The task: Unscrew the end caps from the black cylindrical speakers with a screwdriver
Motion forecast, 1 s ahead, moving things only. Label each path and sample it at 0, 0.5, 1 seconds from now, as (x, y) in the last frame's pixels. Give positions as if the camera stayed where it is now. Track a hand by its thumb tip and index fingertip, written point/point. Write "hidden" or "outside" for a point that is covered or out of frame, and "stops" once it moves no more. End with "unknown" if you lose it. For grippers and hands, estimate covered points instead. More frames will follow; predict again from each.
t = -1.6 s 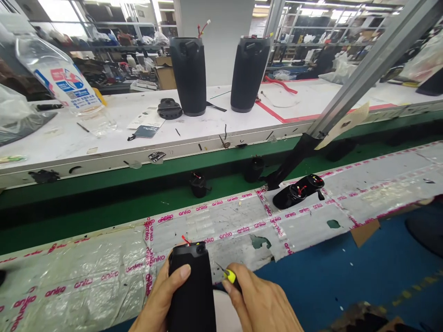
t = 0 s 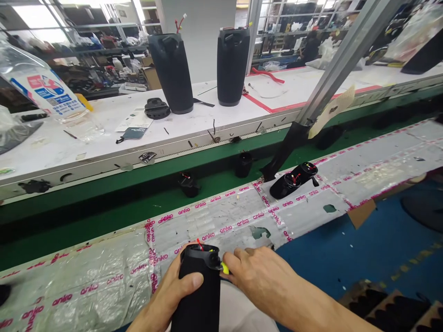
yellow and black utility knife: (225, 268) (234, 256) (226, 270)
black cylindrical speaker: (197, 292) (197, 284) (181, 259)
left hand: (198, 271)/(199, 247) (192, 255)/(202, 254) (167, 224)/(180, 229)
right hand: (224, 274)/(230, 270) (225, 257)/(224, 256) (212, 267)/(213, 268)

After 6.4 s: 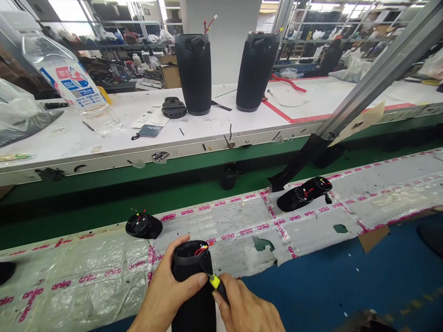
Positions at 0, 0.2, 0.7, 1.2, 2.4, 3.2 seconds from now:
yellow and black utility knife: (217, 283) (217, 283) (217, 284) (237, 286) (230, 282) (227, 276)
black cylindrical speaker: (193, 290) (193, 290) (194, 294) (189, 293) (196, 304) (196, 301)
left hand: (204, 270)/(188, 238) (204, 269)/(188, 238) (203, 277)/(191, 243) (203, 268)/(194, 235) (214, 285)/(209, 248) (215, 280)/(209, 247)
right hand: (220, 295)/(220, 281) (221, 294)/(220, 281) (218, 287)/(223, 288) (239, 294)/(232, 279) (238, 287)/(234, 282) (230, 280)/(226, 273)

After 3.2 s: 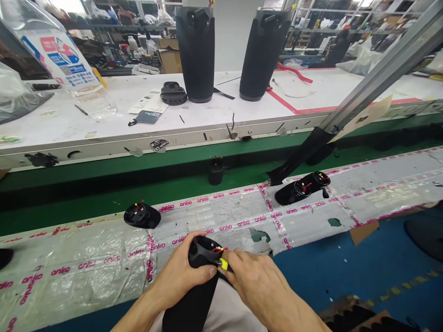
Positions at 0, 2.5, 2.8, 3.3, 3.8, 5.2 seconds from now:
black cylindrical speaker: (194, 287) (189, 278) (194, 280) (194, 283) (199, 285) (195, 258)
left hand: (213, 268)/(208, 237) (190, 249)/(198, 243) (201, 261)/(206, 232) (206, 266)/(209, 234) (213, 268)/(207, 236) (178, 229)/(187, 230)

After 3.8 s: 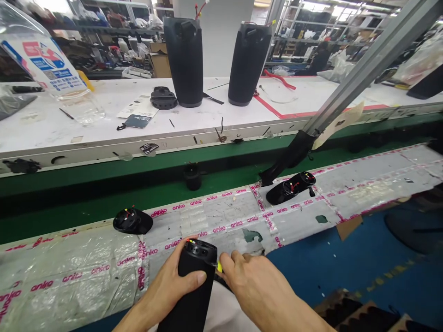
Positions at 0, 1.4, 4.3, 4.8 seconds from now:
black cylindrical speaker: (190, 289) (186, 262) (155, 212) (155, 212)
black cylindrical speaker: (192, 176) (192, 176) (214, 237) (207, 241)
left hand: (204, 271)/(199, 239) (169, 234)/(179, 235) (195, 224)/(188, 195) (188, 218)/(195, 206)

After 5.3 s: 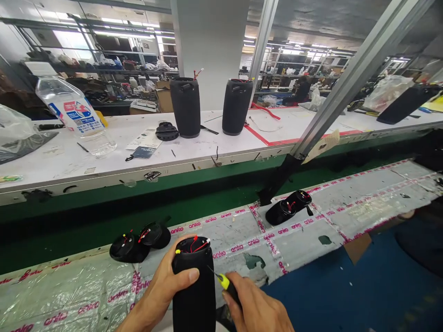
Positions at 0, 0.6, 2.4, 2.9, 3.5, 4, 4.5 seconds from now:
yellow and black utility knife: (226, 284) (222, 277) (229, 292) (222, 293) (225, 296) (223, 296) (221, 292)
black cylindrical speaker: (194, 289) (194, 288) (187, 298) (187, 308) (190, 312) (191, 316) (187, 315)
left hand: (197, 268)/(198, 238) (203, 266)/(198, 240) (194, 277)/(198, 250) (199, 291)/(203, 256) (207, 303)/(206, 267) (208, 302)/(205, 270) (203, 301)/(206, 269)
right hand: (228, 296)/(224, 277) (225, 288)/(224, 274) (234, 299)/(222, 285) (228, 290)/(223, 285) (233, 300)/(227, 291) (232, 301)/(228, 300) (218, 292)/(221, 292)

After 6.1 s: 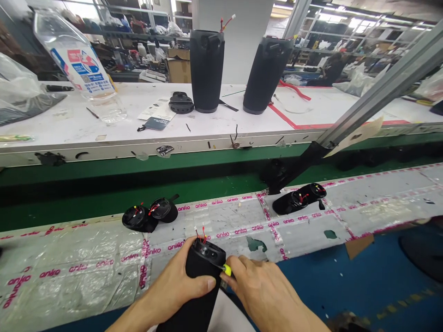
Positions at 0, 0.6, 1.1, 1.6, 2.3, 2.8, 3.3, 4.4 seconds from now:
yellow and black utility knife: (228, 270) (237, 259) (235, 269) (232, 271) (236, 272) (240, 274) (251, 271) (237, 275)
black cylindrical speaker: (195, 290) (197, 282) (192, 278) (204, 280) (203, 287) (206, 288) (209, 284) (207, 288)
left hand: (215, 281)/(211, 250) (211, 269)/(212, 243) (196, 246)/(200, 236) (197, 262)/(206, 235) (211, 273)/(214, 236) (220, 274)/(213, 235) (219, 268)/(219, 237) (223, 278)/(214, 239)
right hand: (228, 274)/(230, 275) (231, 261)/(228, 263) (221, 273)/(223, 261) (225, 289)/(215, 258) (234, 275)/(232, 268) (237, 276)/(242, 277) (241, 271)/(240, 272) (236, 278)/(242, 279)

